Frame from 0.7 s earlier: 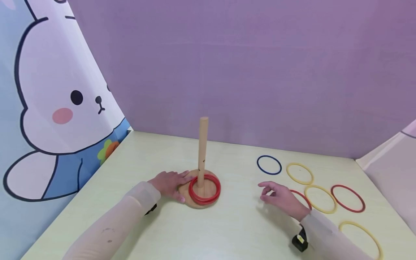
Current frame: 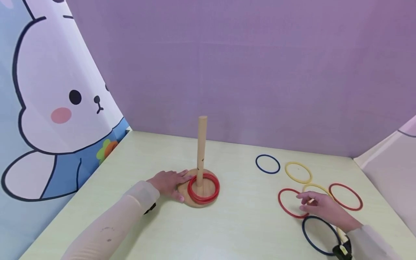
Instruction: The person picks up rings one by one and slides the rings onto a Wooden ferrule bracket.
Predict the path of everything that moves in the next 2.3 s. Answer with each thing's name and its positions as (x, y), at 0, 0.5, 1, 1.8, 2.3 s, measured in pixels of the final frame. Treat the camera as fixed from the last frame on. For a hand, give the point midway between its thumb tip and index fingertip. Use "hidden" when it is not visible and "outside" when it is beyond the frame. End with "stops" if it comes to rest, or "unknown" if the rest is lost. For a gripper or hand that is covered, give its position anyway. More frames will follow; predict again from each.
red plastic ring: (294, 203) (294, 203) (293, 202) (292, 202) (285, 181)
right hand: (297, 205) (301, 216) (299, 220) (293, 216) (292, 191)

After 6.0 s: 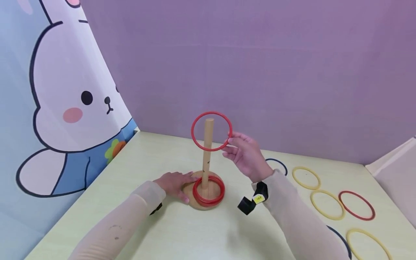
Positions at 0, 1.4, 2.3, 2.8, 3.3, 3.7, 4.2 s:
red plastic ring: (212, 131) (211, 167) (214, 181) (211, 186) (207, 192) stops
right hand: (226, 136) (222, 172) (223, 184) (222, 188) (233, 188) (262, 205) (305, 219)

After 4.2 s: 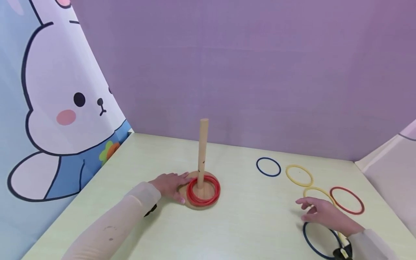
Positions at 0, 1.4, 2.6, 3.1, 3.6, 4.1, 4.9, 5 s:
blue plastic ring: (323, 240) (323, 238) (301, 230) (288, 219) (276, 209) (261, 204) (240, 194) (239, 192)
right hand: (298, 213) (317, 225) (308, 222) (296, 213) (284, 203) (269, 198) (252, 187) (251, 184)

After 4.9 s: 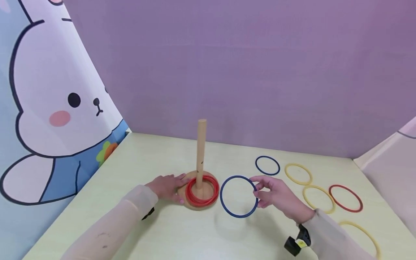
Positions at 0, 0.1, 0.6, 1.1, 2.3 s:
blue plastic ring: (239, 196) (238, 194) (240, 176) (240, 148) (199, 112)
right hand: (251, 187) (250, 184) (254, 167) (253, 140) (216, 109)

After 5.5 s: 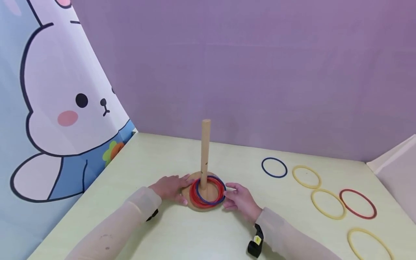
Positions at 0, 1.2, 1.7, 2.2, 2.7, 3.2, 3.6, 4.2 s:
blue plastic ring: (274, 168) (274, 168) (273, 166) (273, 168) (272, 169) (271, 163) (262, 169) (246, 156)
right hand: (223, 190) (265, 166) (271, 173) (272, 180) (273, 180) (276, 169) (269, 162) (257, 149)

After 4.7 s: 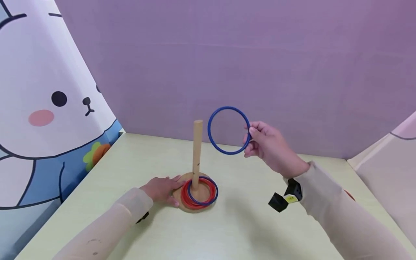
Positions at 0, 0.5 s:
blue plastic ring: (229, 131) (217, 107)
right hand: (244, 130) (235, 111)

